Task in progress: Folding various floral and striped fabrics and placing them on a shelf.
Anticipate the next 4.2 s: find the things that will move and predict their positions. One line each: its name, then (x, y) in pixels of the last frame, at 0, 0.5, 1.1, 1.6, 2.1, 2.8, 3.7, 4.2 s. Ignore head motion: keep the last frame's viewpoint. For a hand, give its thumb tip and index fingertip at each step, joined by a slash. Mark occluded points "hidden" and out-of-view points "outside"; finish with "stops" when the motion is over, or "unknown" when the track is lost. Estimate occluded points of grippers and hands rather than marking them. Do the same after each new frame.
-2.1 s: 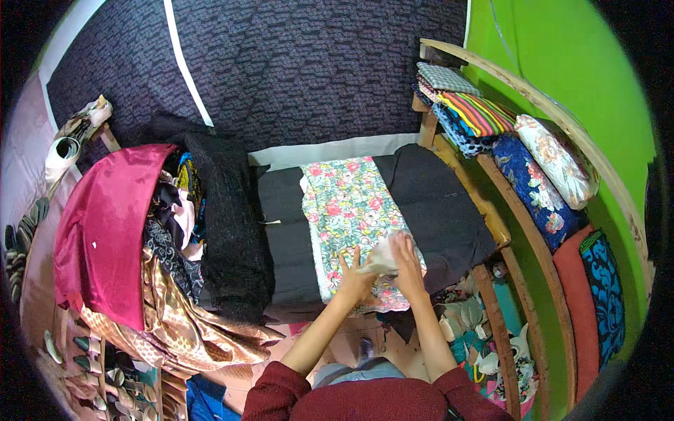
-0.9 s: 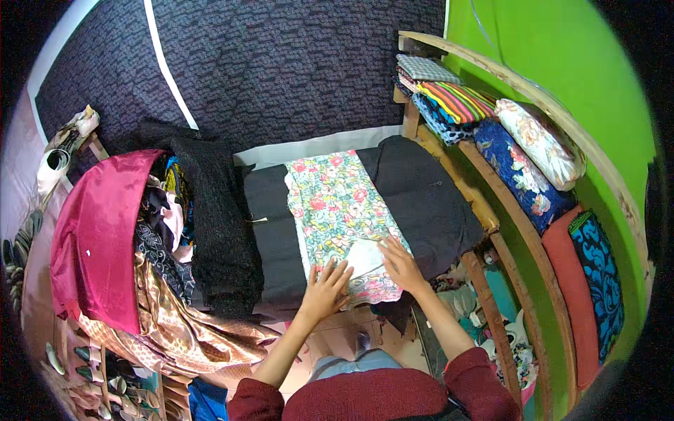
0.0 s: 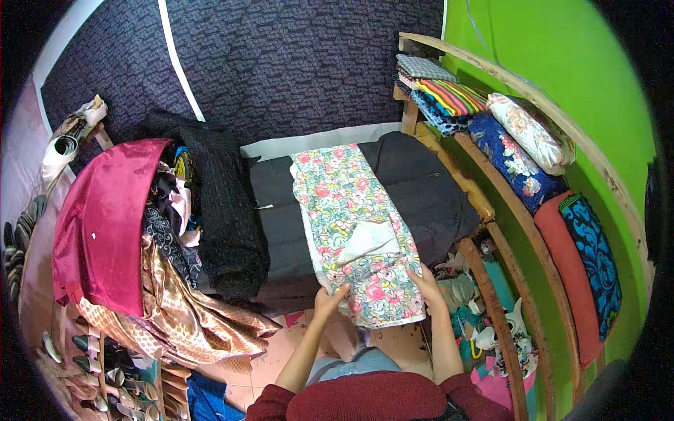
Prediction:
white floral fabric with pink roses: (353, 227) (356, 235) (348, 197) (331, 191) (329, 186) (330, 173) (331, 204) (336, 214)
left hand: (347, 288)/(339, 286) (342, 309)/(333, 283) (300, 212)/(303, 207) (288, 167)/(287, 180) (287, 160)/(281, 165) (312, 218)/(317, 205) (303, 234)/(297, 236) (331, 198)/(325, 172)
right hand: (407, 270)/(407, 263) (432, 275)/(420, 258) (395, 181)/(397, 177) (352, 155)/(356, 157) (353, 152)/(357, 153) (370, 204)/(361, 192) (374, 217)/(369, 210) (355, 180)/(355, 180)

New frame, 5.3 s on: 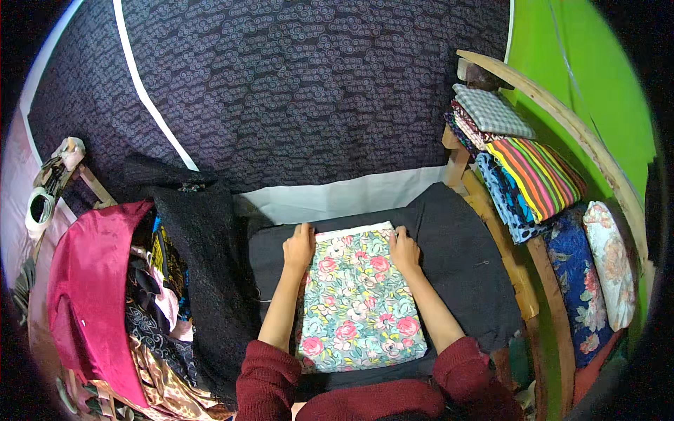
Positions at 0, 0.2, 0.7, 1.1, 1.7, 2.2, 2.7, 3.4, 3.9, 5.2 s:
white floral fabric with pink roses: (358, 298) (356, 298) (357, 297) (355, 297) (354, 300) (356, 301) (358, 299) (352, 297) (353, 300) (353, 365)
left hand: (315, 232)/(308, 232) (308, 234)/(298, 226) (338, 290)/(323, 273) (350, 324)/(341, 301) (394, 373)/(394, 335) (391, 367)/(391, 334) (348, 348)/(342, 324) (350, 348)/(340, 322) (334, 372)/(336, 345) (300, 418)/(319, 411)
right hand: (390, 234)/(397, 231) (391, 238)/(401, 229) (367, 286)/(371, 266) (368, 333)/(364, 309) (420, 338)/(427, 326) (412, 345)/(417, 332) (367, 345)/(367, 325) (381, 332)/(387, 307) (371, 369)/(368, 338) (434, 412)/(411, 404)

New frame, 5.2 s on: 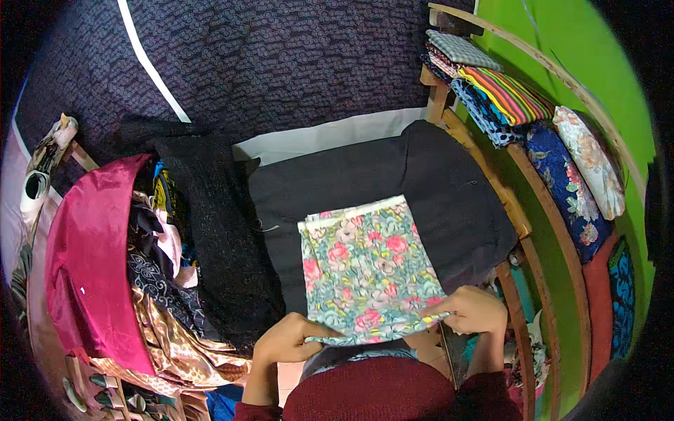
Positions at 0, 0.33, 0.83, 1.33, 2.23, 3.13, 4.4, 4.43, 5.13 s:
white floral fabric with pink roses: (364, 274) (369, 275) (363, 253) (358, 249) (362, 251) (363, 249) (361, 253) (362, 252) (372, 234)
left hand: (318, 344)/(336, 334) (319, 307)/(325, 301) (302, 234)/(299, 240) (302, 229)/(298, 232) (342, 255)/(320, 225) (361, 282)/(322, 241) (374, 226)/(356, 206) (378, 228)/(360, 208) (362, 214)/(374, 205)
right hand: (454, 320)/(429, 316) (443, 286)/(447, 260) (411, 224)/(417, 214) (406, 214)/(409, 205) (385, 218)/(394, 199) (388, 219)/(395, 198) (410, 244)/(426, 236) (409, 244)/(424, 237) (432, 226)/(418, 203)

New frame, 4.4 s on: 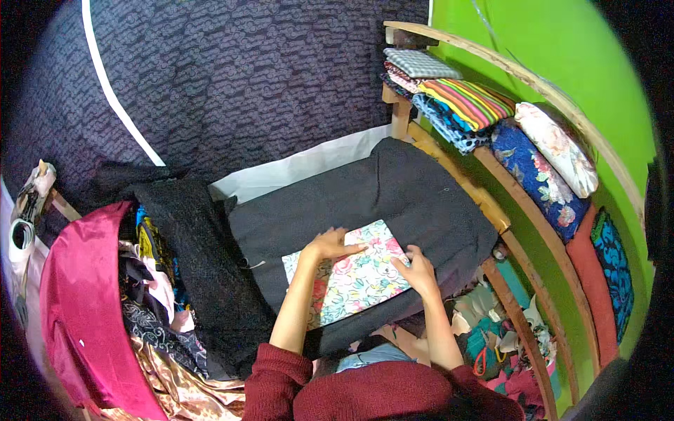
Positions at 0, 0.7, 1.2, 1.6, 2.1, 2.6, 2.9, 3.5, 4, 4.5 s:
white floral fabric with pink roses: (351, 274) (359, 256) (365, 234) (370, 248) stops
left hand: (363, 249)/(343, 232) (346, 238)/(356, 228) (346, 205)/(350, 211) (355, 253)/(340, 230) (361, 290)/(376, 266) (354, 293)/(373, 279) (356, 289)/(369, 278) (359, 298)/(367, 281) (359, 292)/(366, 278) (347, 296)/(358, 287)
right hand: (395, 260)/(409, 250) (414, 240)/(398, 220) (392, 229)/(390, 218) (396, 247)/(409, 224) (380, 296)/(374, 275) (383, 303)/(377, 283) (377, 296)/(375, 274) (381, 302)/(378, 282) (385, 290)/(381, 279) (396, 306)/(383, 296)

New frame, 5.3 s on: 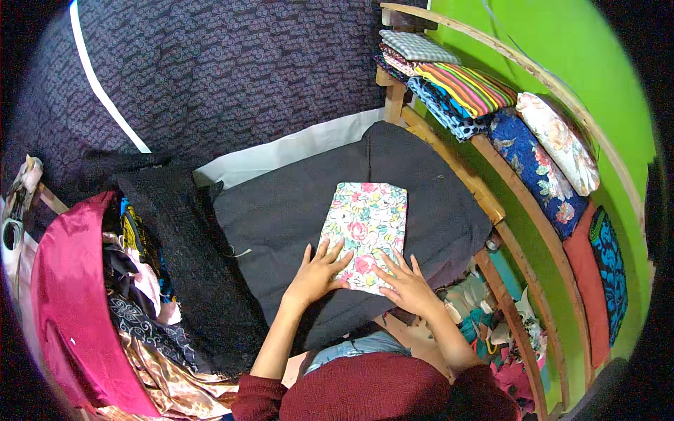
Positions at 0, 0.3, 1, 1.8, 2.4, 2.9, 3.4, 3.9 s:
white floral fabric with pink roses: (364, 236) (362, 234) (363, 236) (369, 237) (363, 235) (349, 229) (301, 212) (357, 215)
left hand: (345, 285)/(353, 253) (345, 283)/(356, 265) (364, 264)/(349, 241) (368, 268)/(349, 243) (347, 216)/(332, 224) (318, 235)/(313, 214) (326, 240)/(296, 231) (322, 260)/(312, 241)
right hand: (382, 291)/(375, 268) (369, 289)/(362, 267) (385, 246)/(376, 236) (401, 191)/(403, 182) (384, 245)/(404, 220) (386, 220)/(383, 193) (344, 250)/(329, 250) (379, 217)/(369, 205)

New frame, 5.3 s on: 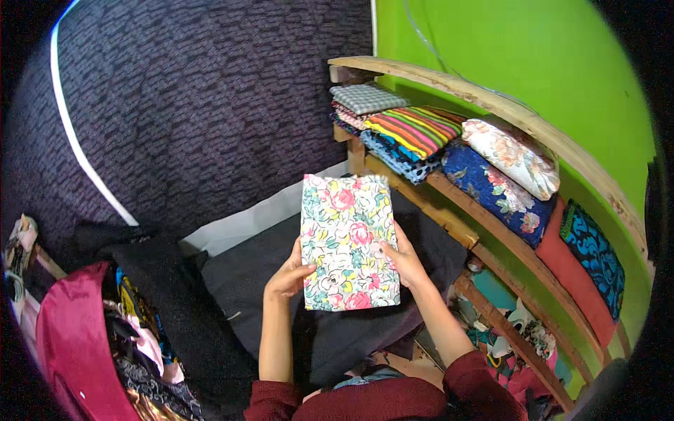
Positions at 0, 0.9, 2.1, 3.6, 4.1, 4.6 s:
white floral fabric with pink roses: (349, 243) (421, 113) (418, 119) (390, 133) stops
left hand: (314, 266)/(310, 230) (391, 105)/(392, 96) (407, 139)/(391, 115) (297, 286)/(272, 260) (232, 381)/(204, 380) (180, 370)/(171, 363)
right hand: (379, 242)/(383, 220) (445, 109)/(445, 104) (400, 117)/(414, 111) (301, 283)/(279, 255) (201, 373)/(171, 363) (152, 335)/(144, 332)

